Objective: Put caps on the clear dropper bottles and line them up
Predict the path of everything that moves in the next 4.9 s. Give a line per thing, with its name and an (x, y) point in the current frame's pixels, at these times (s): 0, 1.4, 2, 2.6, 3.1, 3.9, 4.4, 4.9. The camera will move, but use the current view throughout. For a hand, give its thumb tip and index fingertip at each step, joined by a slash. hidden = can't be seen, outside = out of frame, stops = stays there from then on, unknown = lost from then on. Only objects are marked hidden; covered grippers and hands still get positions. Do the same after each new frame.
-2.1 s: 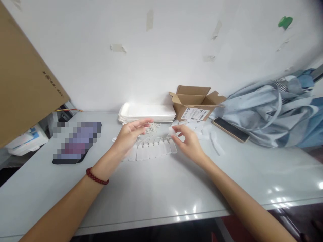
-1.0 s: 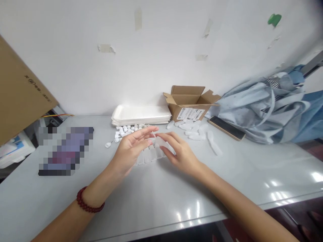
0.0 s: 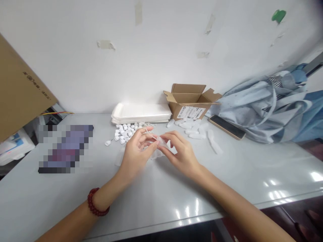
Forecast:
clear dropper bottle: (164, 144) (174, 141) (174, 146) stops
clear dropper bottle: hidden hidden hidden hidden hidden (173, 123) (174, 130) (167, 132)
white tethered dropper cap: (157, 139) (172, 135) (172, 138) (173, 141) (173, 141) (173, 141) (173, 141) hidden
white tethered dropper cap: hidden hidden hidden hidden (143, 122) (142, 112) (153, 122) (161, 127)
left hand: (160, 141)/(153, 129) (178, 147)/(178, 133) (175, 152)/(175, 140) (151, 128)/(154, 122) (138, 124)/(143, 124) (141, 113)/(143, 114) (154, 123)/(153, 122) (161, 127)/(162, 128)
right hand: (160, 146)/(159, 141) (178, 137)/(178, 142) (177, 141)/(176, 146) (181, 132)/(176, 135) (174, 121)/(168, 122) (176, 125)/(172, 124) (173, 131)/(169, 128) (168, 135)/(166, 133)

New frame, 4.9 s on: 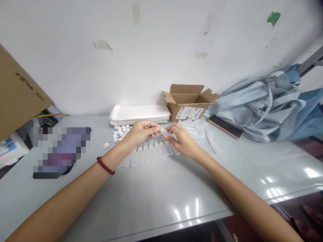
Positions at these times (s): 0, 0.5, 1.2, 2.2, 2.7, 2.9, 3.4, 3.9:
clear dropper bottle: (166, 133) (166, 134) (167, 134) (179, 135) (180, 145) stops
white tethered dropper cap: (160, 128) (163, 130) (164, 130) (177, 128) (178, 136) stops
left hand: (161, 129)/(161, 130) (164, 130)/(163, 130) (167, 130)/(164, 131) (180, 141)/(181, 129) (182, 151)/(181, 141) stops
right hand: (168, 136)/(165, 134) (166, 137)/(165, 137) (166, 136)/(163, 131) (182, 133)/(177, 135) (181, 140)/(181, 143) stops

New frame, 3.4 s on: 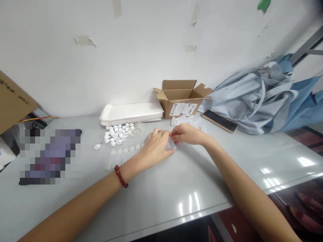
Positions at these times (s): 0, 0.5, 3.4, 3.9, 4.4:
right hand: (175, 139)/(171, 142) (174, 137)/(172, 140) (169, 129)/(169, 127) (169, 129)/(169, 127) (173, 123)/(168, 124)

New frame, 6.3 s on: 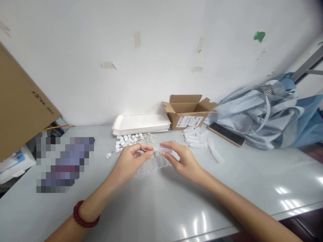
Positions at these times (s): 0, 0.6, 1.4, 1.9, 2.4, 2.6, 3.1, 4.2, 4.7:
clear dropper bottle: (163, 149) (163, 154) (164, 155) (161, 155) (161, 157) (162, 156) (162, 162) (185, 155) (185, 157)
white tethered dropper cap: (152, 151) (155, 153) (157, 152) (157, 152) (158, 151) (161, 148) (162, 152) (183, 146) (181, 150)
left hand: (154, 151)/(153, 150) (155, 155)/(156, 150) (157, 153)/(160, 151) (157, 154)/(158, 155) (156, 156)/(158, 155) (159, 161)/(160, 147) (160, 166)/(165, 156) (187, 159)/(184, 151) (158, 136)/(159, 137)
right hand: (165, 154)/(160, 146) (163, 160)/(158, 150) (165, 160)/(157, 150) (162, 159)/(158, 151) (160, 155)/(157, 153) (163, 151)/(159, 149) (159, 155)/(158, 158) (188, 149)/(185, 149) (189, 147)/(185, 145)

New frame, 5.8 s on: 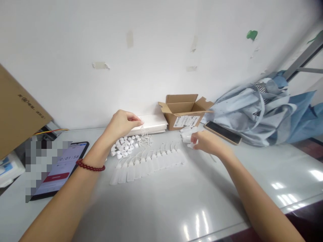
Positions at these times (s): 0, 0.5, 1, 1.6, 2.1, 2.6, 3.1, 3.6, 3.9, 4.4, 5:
clear dropper bottle: (192, 145) (192, 145) (192, 144) (171, 139) (172, 142) (171, 141) (173, 139) (171, 140) (171, 141) (174, 141) (166, 153)
white tethered dropper cap: (143, 123) (141, 124) (139, 124) (166, 132) (168, 133) (169, 132) (171, 132) (168, 134) (170, 133) (174, 135) (165, 144)
left hand: (144, 123)/(142, 125) (142, 125)/(141, 128) (141, 125)/(137, 130) (163, 132)/(166, 135) (166, 134)/(172, 136) (166, 133)/(174, 127) (168, 133)/(176, 132) (173, 138)/(172, 143) (169, 137)/(172, 135) (177, 145)/(179, 140) (166, 158)/(169, 147)
right hand: (196, 147)/(194, 145) (196, 148)/(192, 146) (194, 147)/(192, 147) (170, 141)/(168, 139) (171, 140)/(168, 133) (172, 140)/(168, 131) (172, 137)/(171, 134) (167, 144)/(171, 137) (170, 142)/(168, 131) (172, 137)/(171, 136) (164, 149)/(162, 150)

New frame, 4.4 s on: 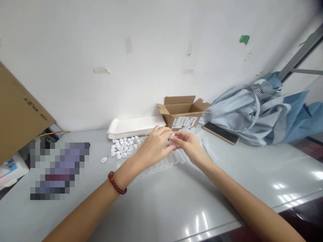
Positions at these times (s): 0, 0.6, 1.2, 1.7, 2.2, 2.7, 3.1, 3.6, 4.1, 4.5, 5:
clear dropper bottle: (172, 141) (164, 152) (110, 216) (108, 209) (110, 209) stops
white tethered dropper cap: (172, 135) (163, 144) (113, 199) (111, 195) (114, 194) stops
left hand: (175, 145)/(176, 139) (164, 157)/(166, 146) (106, 226)/(112, 203) (107, 216)/(112, 194) (109, 217)/(113, 195) (106, 206)/(111, 186) (127, 150)/(132, 149) (134, 148)/(142, 147) (121, 142)/(130, 137) (119, 140)/(125, 133) (123, 142)/(128, 135)
right hand: (169, 137)/(169, 136) (162, 149)/(159, 150) (115, 225)/(116, 212) (113, 217)/(119, 210) (116, 217)/(123, 211) (122, 203)/(120, 196) (163, 138)/(161, 141) (186, 129)/(183, 129) (187, 135)/(184, 135) (189, 138)/(185, 139) (189, 141)/(186, 140)

